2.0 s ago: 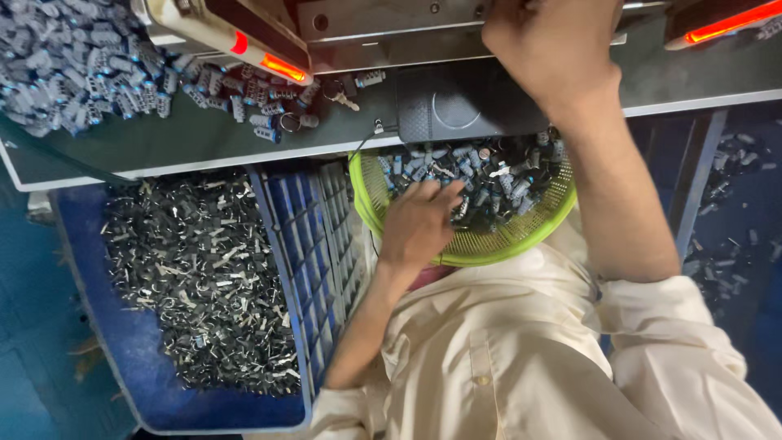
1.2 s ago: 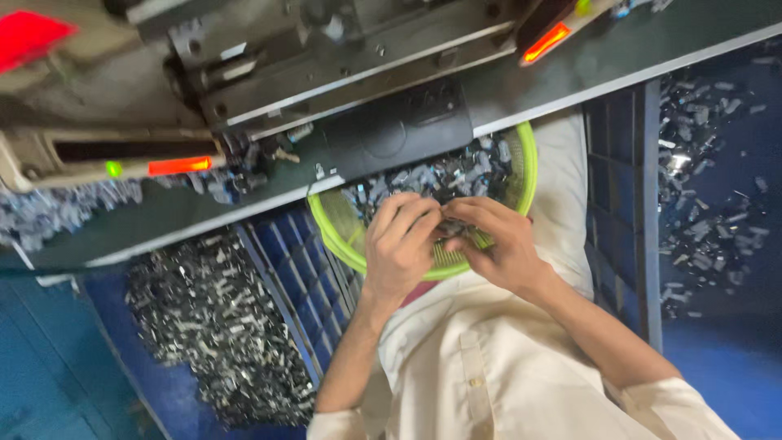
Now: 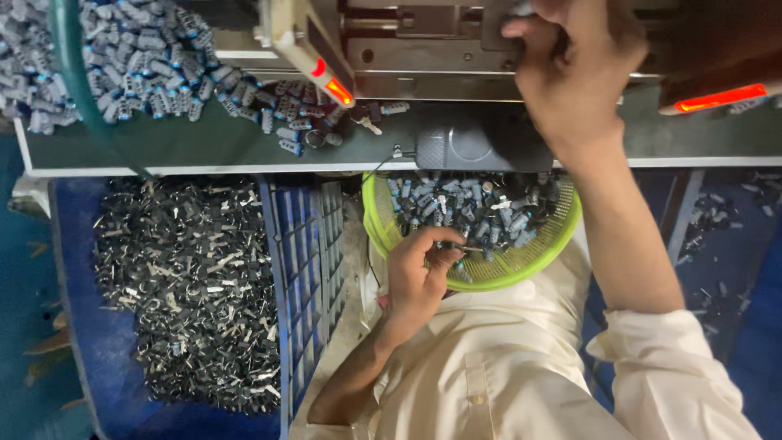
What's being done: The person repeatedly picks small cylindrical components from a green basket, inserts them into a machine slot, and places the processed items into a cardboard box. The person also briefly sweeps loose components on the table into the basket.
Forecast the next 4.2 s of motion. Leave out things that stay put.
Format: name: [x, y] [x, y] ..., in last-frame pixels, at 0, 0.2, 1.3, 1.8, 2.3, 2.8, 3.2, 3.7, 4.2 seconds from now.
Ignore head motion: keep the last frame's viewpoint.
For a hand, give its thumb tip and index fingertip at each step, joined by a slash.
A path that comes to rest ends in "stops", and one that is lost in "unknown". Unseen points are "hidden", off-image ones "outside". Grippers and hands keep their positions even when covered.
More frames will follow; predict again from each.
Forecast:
grey lock cylinder with blue cap: hidden hidden [508, 224] [506, 141] [502, 17] [502, 17] [502, 17] hidden hidden
grey lock cylinder with blue cap: hidden hidden hidden hidden hidden [507, 237] [493, 233] [497, 234] [514, 211]
black-headed keys on ring: [455, 247] [431, 245] hidden hidden hidden hidden hidden hidden hidden
black-headed keys on ring: hidden hidden hidden hidden hidden hidden [474, 239] [468, 243] [440, 230]
left hand: [454, 246]/[457, 238] [446, 246]/[449, 236] [311, 322]/[313, 302] [449, 241]/[459, 220] [467, 207]/[466, 205] [481, 250]/[493, 235] [478, 264]/[483, 220] [475, 241]/[477, 235] [440, 238]/[438, 228]

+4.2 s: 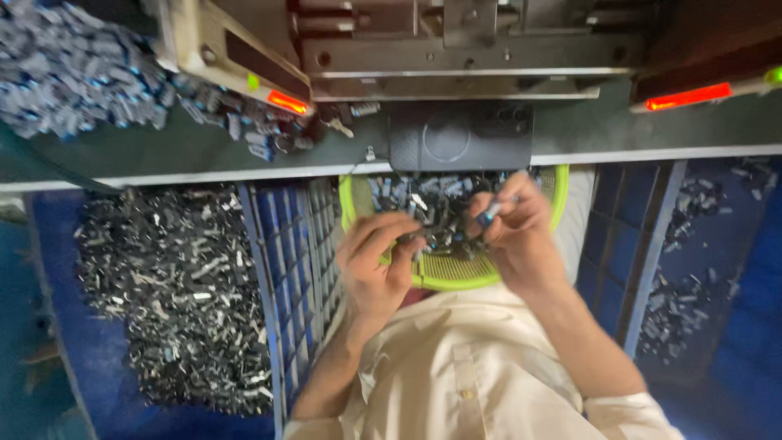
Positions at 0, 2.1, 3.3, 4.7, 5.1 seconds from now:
grey lock cylinder with blue cap: hidden hidden [483, 243] [473, 18] [473, 18]
left hand: [419, 241]/[416, 231] [418, 235]/[410, 217] [458, 256]/[454, 232] [413, 255]/[420, 262] [437, 255]/[430, 232]
right hand: [486, 218]/[507, 195] [508, 11]/[494, 17] [477, 244]/[487, 229] [506, 150]/[503, 140] [473, 256]/[471, 251]

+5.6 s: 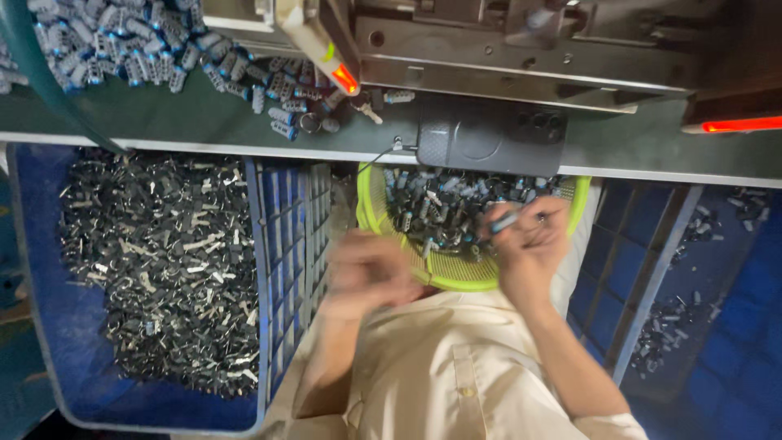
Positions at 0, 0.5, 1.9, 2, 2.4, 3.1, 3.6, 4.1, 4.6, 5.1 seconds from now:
grey lock cylinder with blue cap: [503, 221] [538, 24] hidden hidden hidden hidden hidden hidden hidden hidden
grey lock cylinder with blue cap: hidden hidden [474, 241] [477, 245] [477, 247] [511, 214] [545, 13] [542, 12] hidden hidden
grey lock cylinder with blue cap: hidden hidden hidden hidden hidden hidden hidden hidden [455, 254] [547, 229]
black-headed keys on ring: hidden hidden [449, 239] [454, 244] [440, 253] [425, 268] hidden hidden hidden hidden
left hand: [405, 271]/[413, 253] [390, 275]/[413, 264] [441, 228]/[440, 223] [448, 242]/[442, 231] [459, 254]/[456, 247] [433, 250]/[436, 254] [436, 259]/[434, 260] [454, 263]/[449, 264] [452, 263]/[448, 246] [318, 290]/[327, 279]
right hand: [493, 224]/[529, 210] [570, 32]/[558, 33] [465, 243]/[471, 227] [469, 247]/[473, 235] [470, 248]/[498, 241] [503, 215]/[533, 209] [572, 21]/[579, 14] [586, 79]/[571, 78] [467, 262]/[464, 254] [534, 224]/[568, 216]

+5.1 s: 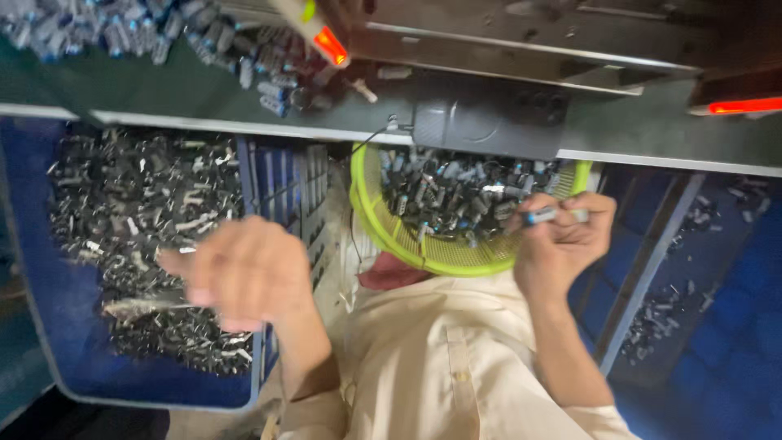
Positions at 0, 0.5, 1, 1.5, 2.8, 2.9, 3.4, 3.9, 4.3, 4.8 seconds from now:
grey lock cylinder with blue cap: [542, 216] [538, 120] outside outside hidden hidden hidden hidden hidden hidden
grey lock cylinder with blue cap: hidden hidden hidden [457, 229] outside outside outside outside hidden hidden
grey lock cylinder with blue cap: hidden hidden hidden hidden hidden hidden hidden [487, 215] [546, 160] outside
left hand: [306, 274]/[315, 262] [440, 206]/[435, 194] [458, 185]/[459, 175] [449, 247]/[456, 218] [447, 220]/[448, 211] [449, 225]/[454, 226] [434, 226]/[429, 212] [461, 228]/[457, 221] [411, 234]/[427, 238] [460, 218]/[458, 196]
right hand: [530, 211]/[565, 202] outside outside [464, 229]/[468, 211] [613, 2]/outside outside [457, 208]/[462, 183] [480, 219]/[511, 207] [541, 156]/[581, 140] outside

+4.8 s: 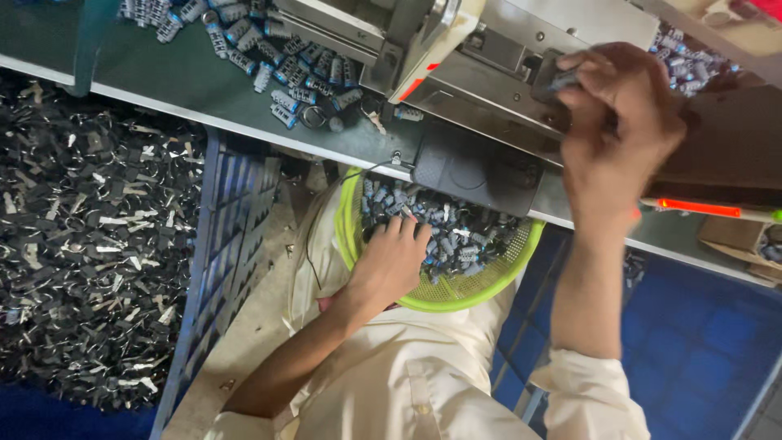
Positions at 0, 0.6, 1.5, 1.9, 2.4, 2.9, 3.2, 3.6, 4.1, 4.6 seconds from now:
grey lock cylinder with blue cap: hidden hidden hidden hidden [493, 342] [484, 336] [478, 331] [459, 320] [474, 237] hidden
left hand: [418, 255]/[419, 235] [426, 257]/[426, 238] [323, 126]/[294, 81] unknown
right hand: [579, 101]/[579, 82] [580, 88]/[589, 64] [587, 63]/[596, 53] [711, 206]/[710, 204] [517, 347]/[472, 335] [478, 331]/[469, 313] [462, 325]/[458, 306] [456, 317]/[450, 302] [470, 246]/[487, 244] [536, 151]/[540, 126]

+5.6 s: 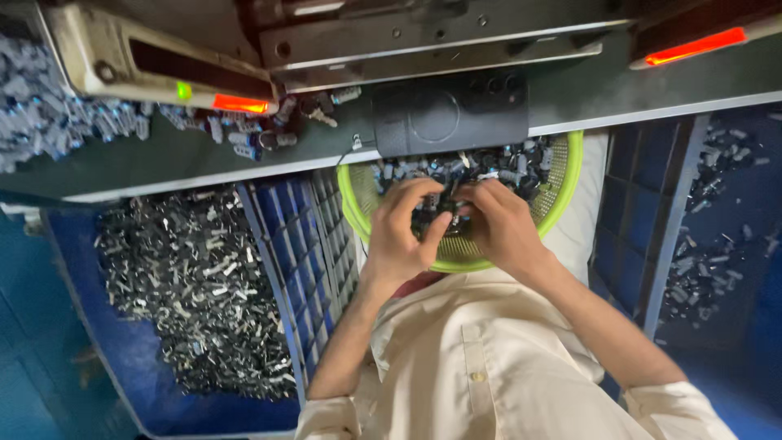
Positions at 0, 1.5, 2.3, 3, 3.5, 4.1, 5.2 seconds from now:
left hand: [443, 214]/[435, 195] [434, 169]/[429, 164] [462, 226]/[439, 213] [434, 264]/[427, 257] [426, 225]/[422, 210] [431, 199]/[433, 191] [428, 262]/[436, 251]
right hand: [471, 209]/[461, 196] [513, 58]/[493, 48] [485, 219]/[512, 201] [495, 213]/[508, 202] [493, 31]/[493, 34] [474, 137]/[460, 120] [479, 210]/[485, 202]

